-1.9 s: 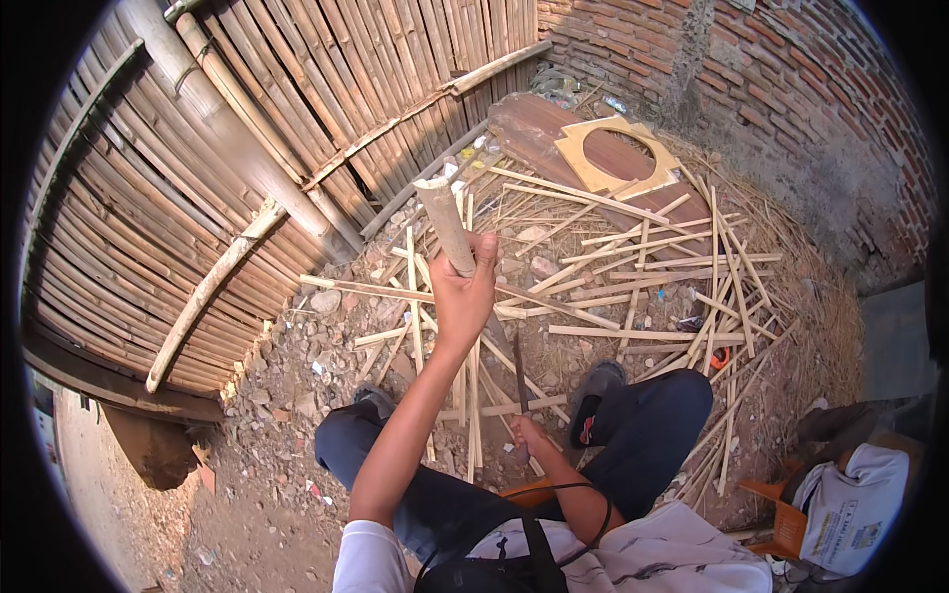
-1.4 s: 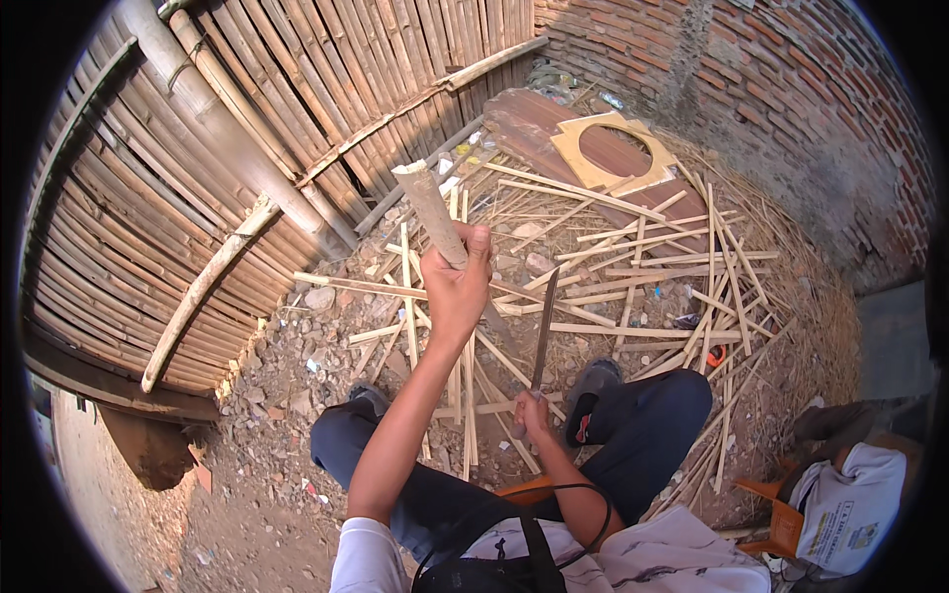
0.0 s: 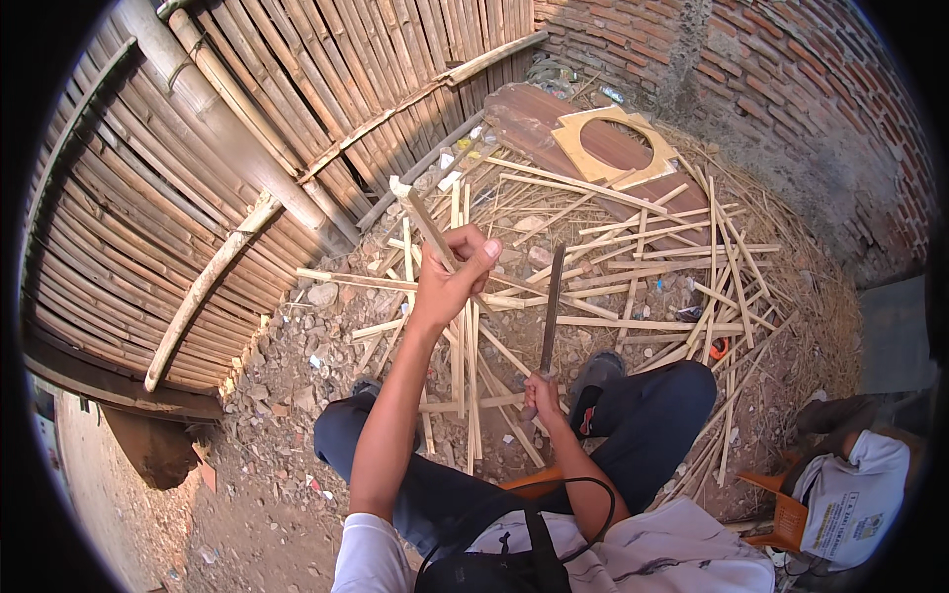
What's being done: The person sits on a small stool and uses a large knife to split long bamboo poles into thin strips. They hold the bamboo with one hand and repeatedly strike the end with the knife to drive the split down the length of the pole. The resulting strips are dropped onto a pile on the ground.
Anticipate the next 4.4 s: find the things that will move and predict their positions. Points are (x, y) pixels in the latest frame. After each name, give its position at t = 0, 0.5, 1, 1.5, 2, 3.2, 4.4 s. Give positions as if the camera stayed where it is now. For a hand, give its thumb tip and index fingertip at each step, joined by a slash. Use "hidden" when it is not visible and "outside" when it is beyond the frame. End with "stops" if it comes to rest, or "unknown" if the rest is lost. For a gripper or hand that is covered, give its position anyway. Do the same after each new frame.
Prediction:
long split bamboo slat: (457, 271) (462, 279) (456, 281) (457, 276) (465, 281) (362, 302) (610, 229)
large machete knife: (549, 329) (558, 327) (535, 330) (537, 328) (537, 361) (565, 314) (768, 187)
left hand: (492, 239)/(484, 266) (508, 259)/(480, 290) (494, 255)/(467, 290) (497, 256)/(477, 292) (516, 266)/(481, 300) (307, 253)/(339, 285) (448, 361)/(437, 396)
right hand: (528, 379)/(532, 385) (535, 377)/(538, 384) (521, 387)/(523, 390) (522, 384)/(525, 388) (521, 404)/(526, 409) (539, 357)/(540, 370) (685, 181)/(705, 200)

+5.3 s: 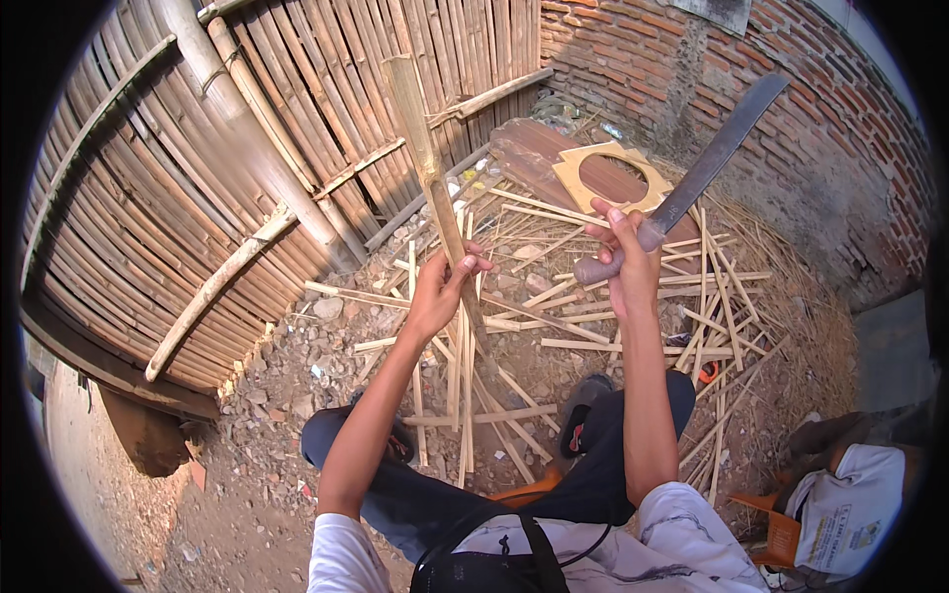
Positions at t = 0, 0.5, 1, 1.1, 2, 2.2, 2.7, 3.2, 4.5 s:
long split bamboo slat: (452, 245) (443, 285) (436, 299) (435, 298) (442, 294) (444, 289) (433, 296) (450, 290) (451, 275)
large machete knife: (691, 185) (641, 294) (642, 297) (643, 299) (651, 305) (649, 307) (644, 300) (611, 299) (521, 367)
left hand: (474, 257)/(480, 251) (467, 293)/(475, 296) (468, 289)/(465, 323) (468, 289)/(463, 324) (475, 287)/(472, 320) (482, 294)/(471, 323) (471, 296)/(467, 329) (494, 297)/(486, 300) (478, 224)/(461, 266)
right hand: (614, 212)/(630, 236) (584, 318)/(595, 333) (579, 326)/(592, 340) (581, 325)/(593, 340) (582, 331)/(595, 349) (581, 332)/(595, 349) (579, 327)/(592, 346) (570, 331)/(576, 347) (506, 404)/(509, 417)

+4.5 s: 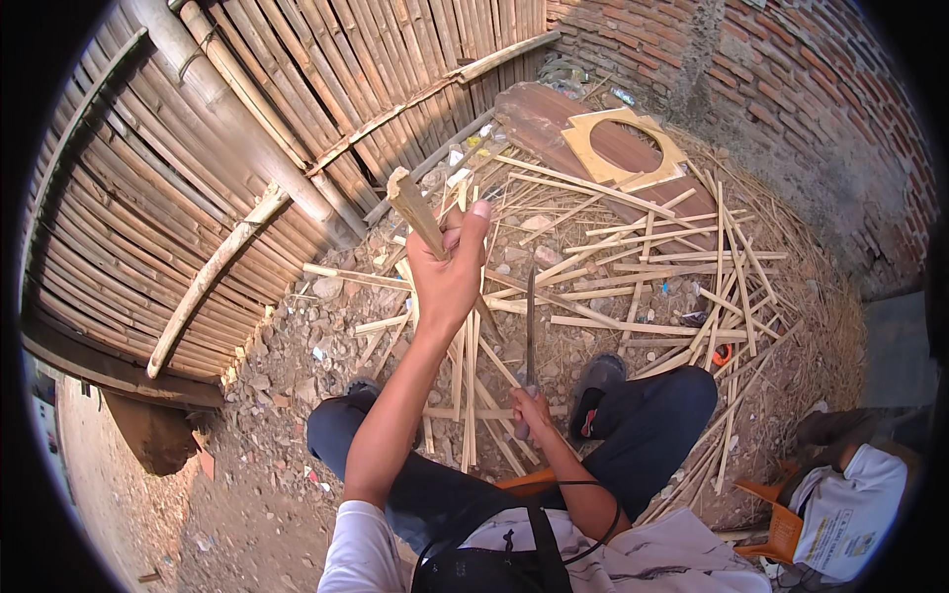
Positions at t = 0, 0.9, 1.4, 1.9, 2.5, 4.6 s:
long split bamboo slat: (449, 267) (467, 259) (463, 250) (441, 260) (433, 254) (441, 266)
large machete knife: (529, 348) (519, 344) (520, 346) (528, 342) (540, 328) (509, 366)
left hand: (480, 204)/(461, 255) (507, 211)/(479, 259) (497, 201)/(472, 250) (466, 199)/(442, 249) (451, 190)/(433, 240) (467, 212)/(444, 259)
right hand: (513, 388)/(517, 401) (509, 391)/(515, 400) (508, 394)/(513, 402) (514, 389)/(518, 397) (517, 379)/(518, 385) (502, 410)/(507, 414)

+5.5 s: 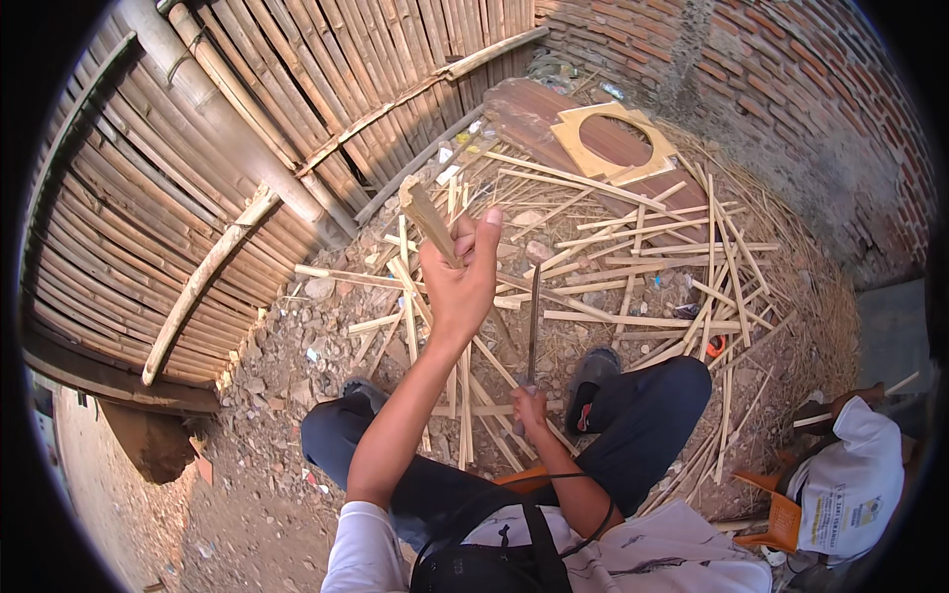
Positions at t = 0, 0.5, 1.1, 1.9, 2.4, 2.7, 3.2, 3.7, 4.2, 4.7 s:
long split bamboo slat: (458, 270) (460, 265) (450, 268) (432, 265) (445, 265) (433, 272) (423, 267) stops
large machete knife: (532, 344) (539, 370) (510, 391) (515, 417) (508, 424) (518, 401) (517, 391) (515, 363) (517, 369) (506, 343)
left hand: (492, 214)/(467, 265) (486, 211)/(460, 263) (482, 210)/(456, 263) (461, 203)/(438, 256) (480, 210)/(453, 262) (466, 212)/(440, 265) stops
right hand: (513, 390)/(518, 394) (517, 403)/(519, 409) (502, 428)/(504, 434) (504, 437)/(509, 443) (500, 445)/(504, 448) (505, 431)/(510, 439) (508, 423)/(512, 432) (505, 412)/(508, 421) (506, 414)/(510, 422) (496, 397)/(502, 404)

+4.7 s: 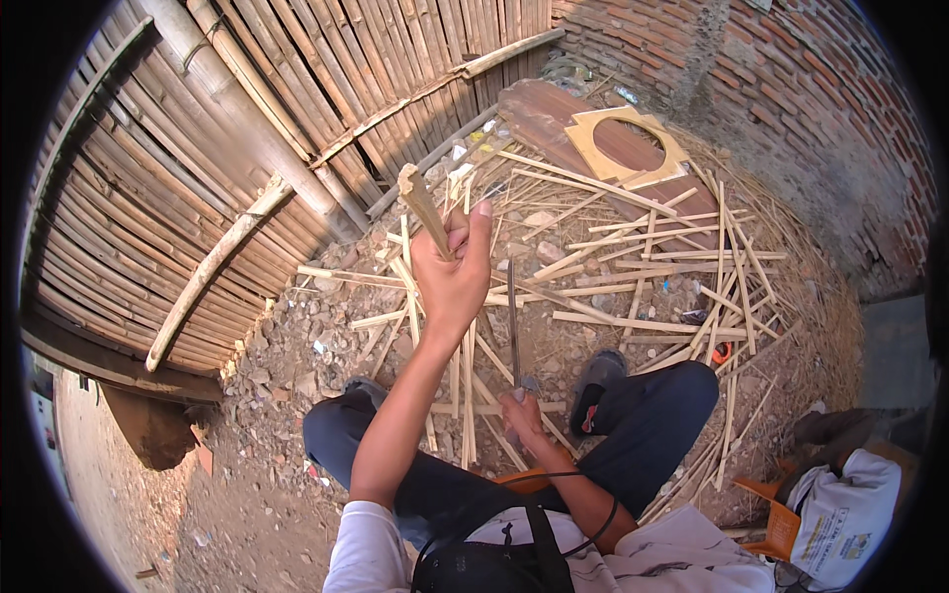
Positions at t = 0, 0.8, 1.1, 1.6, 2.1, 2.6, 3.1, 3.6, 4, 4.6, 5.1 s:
long split bamboo slat: (440, 263) (431, 263) (442, 267) (455, 267) (463, 269) (452, 264) (446, 267) (452, 258) stops
large machete knife: (515, 341) (503, 371) (514, 373) (537, 363) (538, 328) (509, 363) (509, 375) (512, 356) (516, 347) (508, 364) (507, 383)
right hand: (503, 395)/(508, 402) (500, 416)/(507, 422) (504, 409)/(515, 416) (515, 403)/(521, 410) (510, 389)/(515, 397) (503, 407)/(509, 410) (509, 418)/(511, 420) (507, 406)/(514, 411) (505, 396)/(507, 401) (503, 414)/(510, 418) (501, 425)/(511, 428)

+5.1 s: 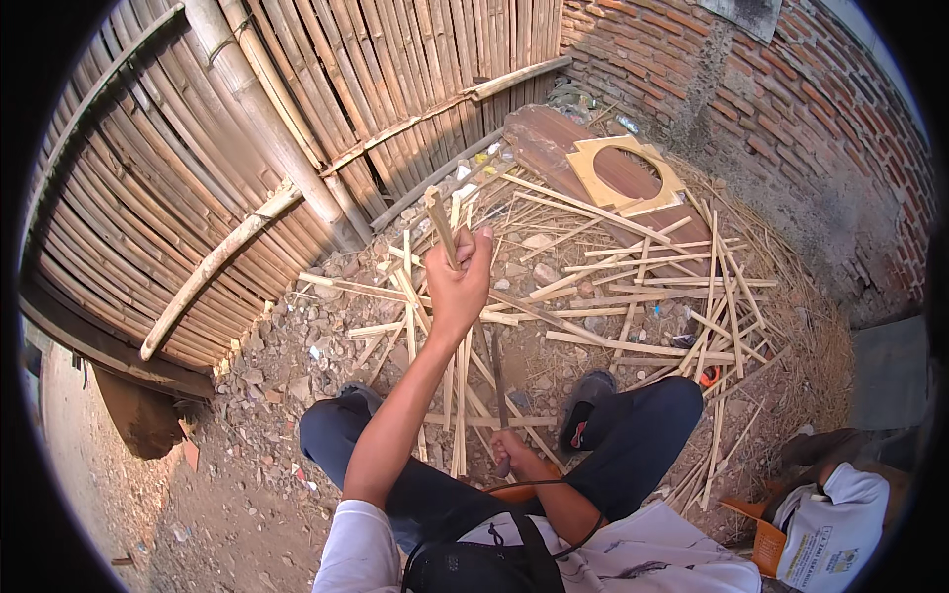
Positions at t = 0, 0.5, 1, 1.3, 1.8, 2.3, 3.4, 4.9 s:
long split bamboo slat: (455, 268) (447, 269) (438, 277) (361, 310) (357, 348) (321, 343) (452, 233) (637, 211)
large machete knife: (500, 397) (519, 345) (501, 399) (503, 336) (536, 265) (616, 261) (542, 195) (673, 239)
left hand: (486, 230)/(460, 269) (475, 230)/(454, 269) (466, 234)/(442, 274) (314, 250)/(298, 296) (145, 433)/(174, 453) (128, 458)/(147, 476) (433, 128)/(399, 172) (486, 345)/(462, 305)
right hand: (491, 438)/(502, 442) (494, 403)/(497, 411) (490, 436)/(500, 441) (504, 392)/(510, 394) (561, 328)/(567, 326) (626, 297)/(633, 299) (531, 305)/(561, 303) (645, 210)/(648, 220)

